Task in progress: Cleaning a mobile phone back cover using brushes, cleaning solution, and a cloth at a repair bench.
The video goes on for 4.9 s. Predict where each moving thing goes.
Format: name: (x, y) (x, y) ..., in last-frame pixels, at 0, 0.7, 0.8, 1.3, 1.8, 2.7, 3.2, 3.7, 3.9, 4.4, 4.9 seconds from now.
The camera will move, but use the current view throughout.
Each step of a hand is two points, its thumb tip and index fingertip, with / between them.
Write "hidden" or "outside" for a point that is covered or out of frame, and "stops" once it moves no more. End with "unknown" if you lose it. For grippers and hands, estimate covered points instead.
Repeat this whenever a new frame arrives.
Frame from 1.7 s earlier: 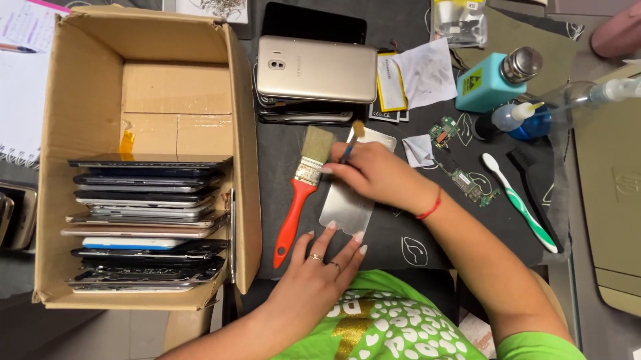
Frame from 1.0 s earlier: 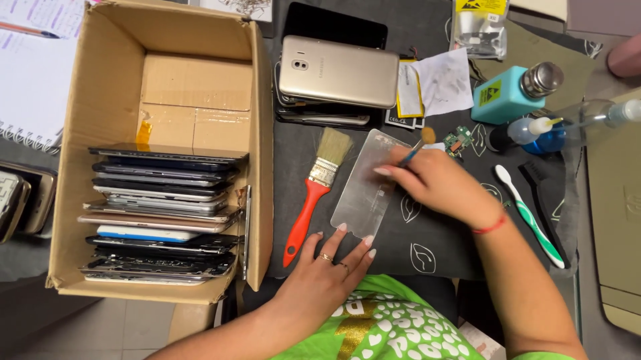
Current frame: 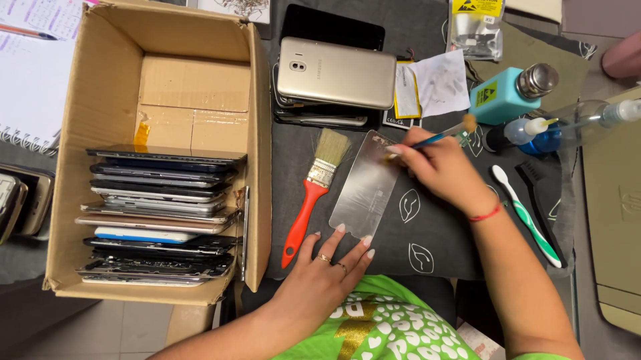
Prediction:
small blue double-ended brush: (430, 140) (423, 171) (413, 207) (411, 234) (402, 204) (377, 215) (401, 198) (474, 195) (491, 178) (499, 188) (499, 188)
small pale cleaning cloth: (435, 152) (435, 152) (435, 152) (435, 152) (435, 152) (435, 152) (435, 152) (435, 152) (435, 152) (429, 150) (370, 168)
right hand: (395, 148)/(408, 163) (389, 173)/(397, 185) (379, 208)/(384, 218) (379, 236)/(382, 240) (371, 198)/(364, 206) (344, 222)/(343, 227) (370, 193)/(373, 197) (473, 215)/(489, 220) (494, 204)/(510, 203) (428, 162)/(422, 155) (375, 209)/(366, 191)

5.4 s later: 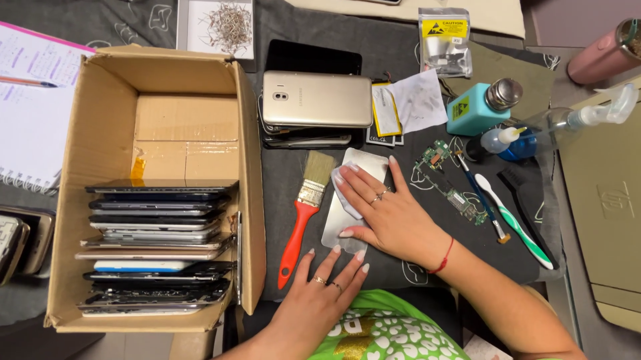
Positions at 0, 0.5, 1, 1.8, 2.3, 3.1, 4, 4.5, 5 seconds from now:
small pale cleaning cloth: (349, 189) (351, 167) (335, 215) (329, 238) (350, 240) (370, 194) (338, 238) (339, 237) (363, 207)
left hand: (341, 301)/(364, 271) (339, 299)/(363, 271) (347, 304)/(366, 281) (354, 308)/(359, 302) (343, 304)/(341, 312) (362, 317)/(323, 300) (352, 310)/(324, 298) (350, 310)/(326, 296) (350, 312)/(324, 301)
right hand: (342, 234)/(336, 181) (331, 226)/(341, 163) (343, 261)/(327, 218) (348, 283)/(320, 246) (350, 290)/(342, 241) (361, 248)/(363, 191) (350, 266)/(333, 244) (351, 261)/(334, 246) (369, 233)/(352, 212)

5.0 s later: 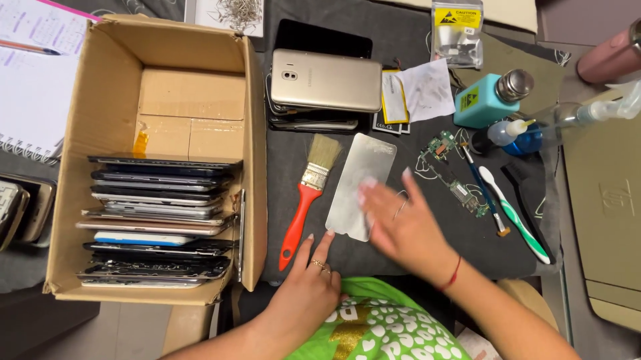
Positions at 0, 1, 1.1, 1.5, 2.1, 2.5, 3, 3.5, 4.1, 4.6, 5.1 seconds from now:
small pale cleaning cloth: (368, 193) (347, 215) (353, 222) (343, 225) (368, 163) (367, 160) (354, 177) (351, 205) (373, 154) (396, 153) (391, 149)
left hand: (348, 296)/(322, 285) (345, 291)/(326, 285) (330, 280)/(326, 285) (331, 279)/(326, 284) (345, 286)/(325, 283) (346, 285)/(327, 282) (336, 275)/(323, 284) (345, 283)/(324, 281) (348, 285)/(324, 281) (354, 276)/(325, 282) (357, 279)/(326, 287)
right hand: (372, 220)/(356, 197) (349, 241)/(337, 222) (363, 249)/(348, 231) (351, 251)/(333, 231) (366, 191)/(356, 172) (367, 182)/(356, 162) (360, 199)/(345, 178) (359, 227)/(342, 208) (377, 176)/(363, 156) (401, 174)/(388, 156) (396, 180)/(383, 155)

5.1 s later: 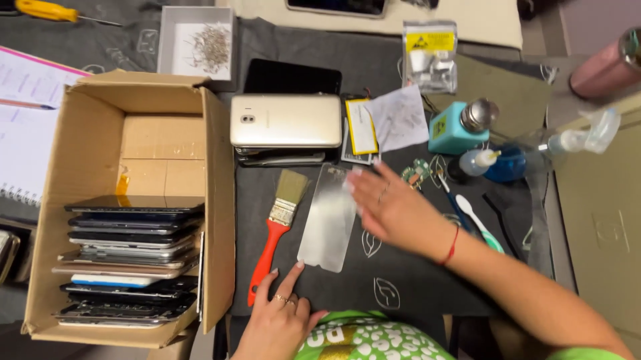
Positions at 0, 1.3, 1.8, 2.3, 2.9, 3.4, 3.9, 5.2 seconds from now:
thin silver-gray phone back cover: (329, 218) (329, 218) (329, 218) (329, 221) (314, 212) (329, 239) (352, 265) (332, 259)
small pale cleaning cloth: (354, 183) (319, 217) (357, 268) (382, 236) (396, 179) (369, 210) (375, 272) (384, 265)
left hand: (327, 314)/(296, 321) (336, 311)/(300, 320) (339, 289)/(313, 303) (340, 275)/(336, 253) (304, 256)/(295, 240) (304, 263)/(298, 261) (342, 284)/(315, 238) (305, 280)/(287, 258)
right hand: (360, 213)/(345, 189) (356, 242)/(311, 224) (377, 290)/(352, 276) (424, 248)/(386, 231) (411, 165)/(401, 165) (380, 216)/(362, 200) (371, 268)/(363, 262) (381, 254)/(378, 253)

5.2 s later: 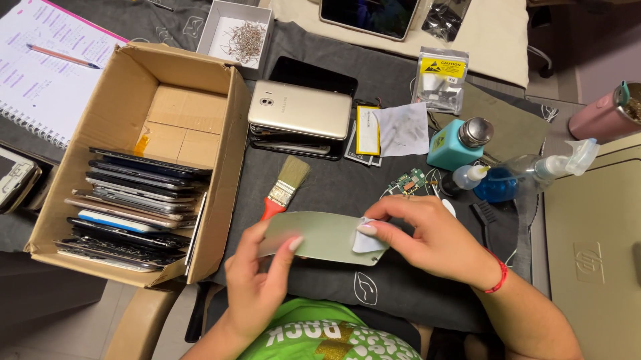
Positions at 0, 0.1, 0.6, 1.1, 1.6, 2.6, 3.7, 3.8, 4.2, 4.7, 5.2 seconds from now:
thin silver-gray phone back cover: (322, 237) (320, 235) (308, 233) (302, 230) (326, 253) (342, 243) (350, 239) (339, 230) (361, 247) (320, 200) (318, 192)
small pale cleaning cloth: (369, 238) (372, 234) (377, 219) (375, 222) (375, 241) (419, 186) (362, 245) (350, 260) (373, 222) (353, 283) (380, 237)
left hand: (294, 244)/(281, 221) (287, 243)/(273, 222) (276, 247)/(254, 231) (267, 247)/(237, 241) (324, 267)/(313, 211) (328, 241)/(304, 258) (335, 226)/(339, 227) (324, 218)/(335, 210) (349, 232)/(345, 241) (299, 178)/(319, 167) (268, 165)/(353, 167)
right hand: (367, 227)/(365, 229) (371, 224)/(369, 224) (385, 211)/(383, 211) (384, 213)/(383, 214) (379, 234)/(373, 229) (443, 182)/(432, 172) (363, 236)/(387, 241) (352, 255)/(367, 251) (376, 207)/(394, 230) (344, 274)/(375, 267) (401, 244)/(401, 236)

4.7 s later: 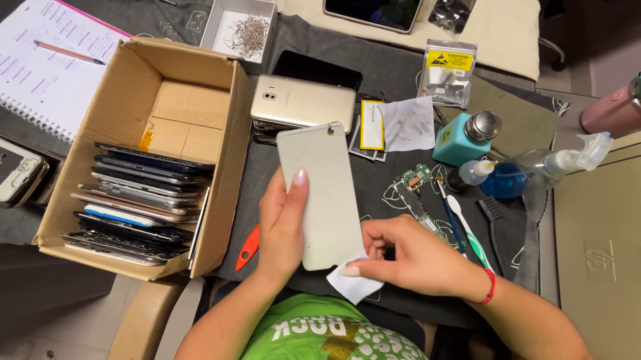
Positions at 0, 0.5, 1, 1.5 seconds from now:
thin silver-gray phone back cover: (322, 196) (319, 188) (346, 201) (364, 220)
small pale cleaning cloth: (355, 280) (382, 234) (332, 243) (336, 237)
left hand: (300, 174)/(320, 163) (269, 160)/(355, 163) (311, 169)/(386, 183) (328, 182)/(400, 208)
right hand: (345, 271)/(377, 264) (403, 241)/(404, 233) (341, 303)/(330, 260) (353, 287)/(328, 253)

